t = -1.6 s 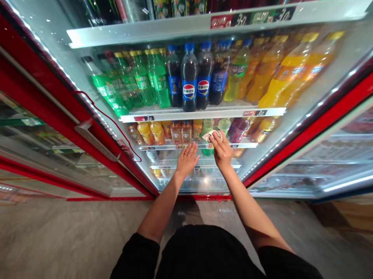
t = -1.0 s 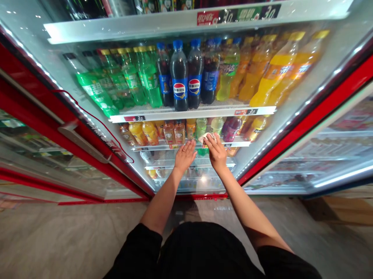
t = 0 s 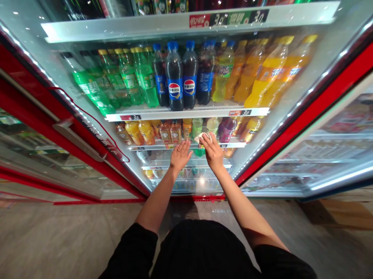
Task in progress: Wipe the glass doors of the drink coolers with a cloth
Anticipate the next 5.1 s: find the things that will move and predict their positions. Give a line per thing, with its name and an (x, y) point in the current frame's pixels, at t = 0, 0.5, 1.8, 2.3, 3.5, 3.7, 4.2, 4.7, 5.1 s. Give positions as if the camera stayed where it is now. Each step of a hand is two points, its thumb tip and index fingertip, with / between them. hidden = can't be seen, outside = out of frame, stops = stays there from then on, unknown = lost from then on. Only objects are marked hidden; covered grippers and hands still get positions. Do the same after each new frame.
small crumpled white cloth: (200, 137) (205, 136) (214, 136) (218, 133) (225, 137) (232, 133) (236, 134) (242, 134) (242, 132)
left hand: (190, 152)/(189, 141) (195, 156)/(201, 146) (201, 154)/(204, 144) (201, 153)/(204, 144) (210, 152)/(216, 142) (210, 152)/(215, 143) (211, 152)/(215, 142) (211, 153)/(219, 143) (212, 153)/(220, 143)
right hand: (206, 146)/(200, 138) (213, 144)/(206, 136) (221, 144)/(215, 136) (225, 141)/(218, 134) (233, 145)/(226, 137) (239, 142)/(234, 134) (242, 143)/(240, 134) (242, 141)/(240, 133) (245, 139)/(245, 131)

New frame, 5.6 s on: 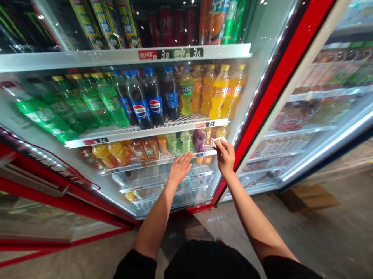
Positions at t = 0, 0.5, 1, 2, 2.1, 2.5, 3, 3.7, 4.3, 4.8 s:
small crumpled white cloth: (214, 143) (217, 143) (222, 142) (226, 141) (223, 141) (227, 142) (231, 141) (235, 138) (233, 139) (237, 135)
left hand: (189, 164)/(193, 154) (196, 168)/(198, 156) (210, 162)/(213, 150) (208, 160)/(211, 149) (208, 160)/(211, 149) (208, 160)/(210, 148) (212, 161)/(217, 149) (219, 158)/(219, 147) (222, 159)/(222, 146) (223, 160)/(224, 146)
right hand: (217, 149)/(214, 142) (220, 149)/(217, 142) (226, 147)/(223, 140) (229, 146)/(227, 139) (227, 147)/(224, 140) (230, 146)/(227, 139) (234, 144)/(230, 138) (238, 143)/(234, 137) (238, 143)/(233, 137) (243, 140)/(238, 135)

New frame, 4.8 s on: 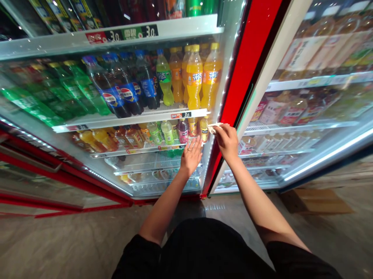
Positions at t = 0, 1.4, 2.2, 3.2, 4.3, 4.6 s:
small crumpled white cloth: (212, 128) (227, 125) (221, 129) (222, 131) (215, 134) (211, 133)
left hand: (201, 153)/(202, 139) (206, 150)/(211, 136) (208, 151)/(212, 136) (206, 152)/(211, 136) (200, 155)/(206, 141) (199, 155)/(206, 141)
right hand: (218, 134)/(213, 127) (231, 130)/(226, 125) (224, 134)/(220, 129) (225, 136)/(222, 129) (218, 138)/(216, 132) (214, 138)/(212, 131)

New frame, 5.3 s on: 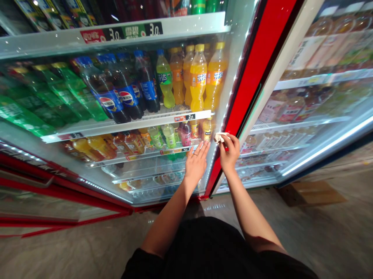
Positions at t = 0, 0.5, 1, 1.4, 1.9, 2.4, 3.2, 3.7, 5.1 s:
small crumpled white cloth: (219, 137) (215, 139) (209, 141) (200, 139) (198, 140) (202, 136) (209, 137) (223, 134) (192, 136)
left hand: (204, 159)/(209, 144) (200, 160)/(205, 145) (194, 161)/(198, 146) (189, 162)/(191, 147) (183, 163)/(184, 147) (180, 162)/(184, 147) (179, 162)/(184, 147) (179, 162)/(185, 148) (170, 158)/(171, 145)
right hand: (222, 141)/(220, 136) (217, 143)/(216, 137) (212, 145)/(211, 139) (203, 144)/(201, 139) (201, 145)/(200, 139) (204, 143)/(201, 135) (210, 142)/(209, 137) (223, 139)/(224, 134) (193, 144)/(193, 135)

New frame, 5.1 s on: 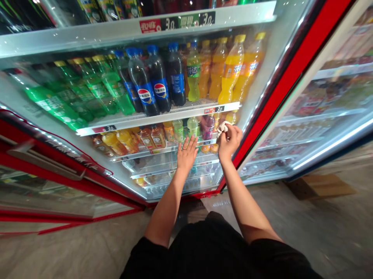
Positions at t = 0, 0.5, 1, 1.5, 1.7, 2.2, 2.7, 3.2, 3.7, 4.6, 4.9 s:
small crumpled white cloth: (223, 127) (214, 127) (211, 126) (200, 130) (197, 135) (199, 136) (197, 137) (192, 136) (188, 136) (181, 138) (178, 140)
left hand: (196, 150)/(197, 137) (197, 150)/(198, 137) (186, 154)/(191, 140) (177, 152)/(183, 139) (176, 152)/(183, 139) (178, 151)/(182, 140) (176, 151)/(182, 140) (163, 153)/(165, 142) (163, 154)/(164, 143) (163, 156)/(168, 145) (164, 156)/(169, 144)
right hand: (224, 134)/(224, 125) (217, 134)/(213, 128) (208, 135)/(211, 126) (200, 137)/(200, 128) (197, 141)/(196, 133) (199, 142)/(198, 135) (198, 142)/(197, 136) (192, 142)/(192, 133) (188, 142)/(189, 131) (181, 143)/(184, 134) (179, 146)/(180, 136)

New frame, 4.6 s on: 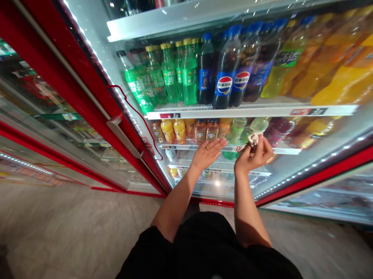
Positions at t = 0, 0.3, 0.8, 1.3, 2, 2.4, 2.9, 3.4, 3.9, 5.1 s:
small crumpled white cloth: (253, 139) (246, 141) (245, 143) (237, 141) (227, 138) (227, 138) (212, 137) (213, 135) (203, 135) (190, 139)
left hand: (216, 153)/(227, 143) (217, 154)/(228, 143) (206, 156)/(216, 145) (195, 149)/(203, 140) (196, 149)/(204, 140) (187, 150)/(194, 141) (180, 148)/(186, 139) (180, 148)/(186, 138) (180, 148)/(185, 137) (175, 153)/(179, 142)
right hand: (251, 145)/(260, 135) (246, 147)/(251, 136) (244, 149)/(250, 138) (237, 146)/(243, 134) (226, 145)/(232, 132) (225, 143)/(229, 135) (210, 143)/(212, 135) (211, 142)/(212, 134) (203, 143)/(202, 135) (191, 145)/(190, 137)

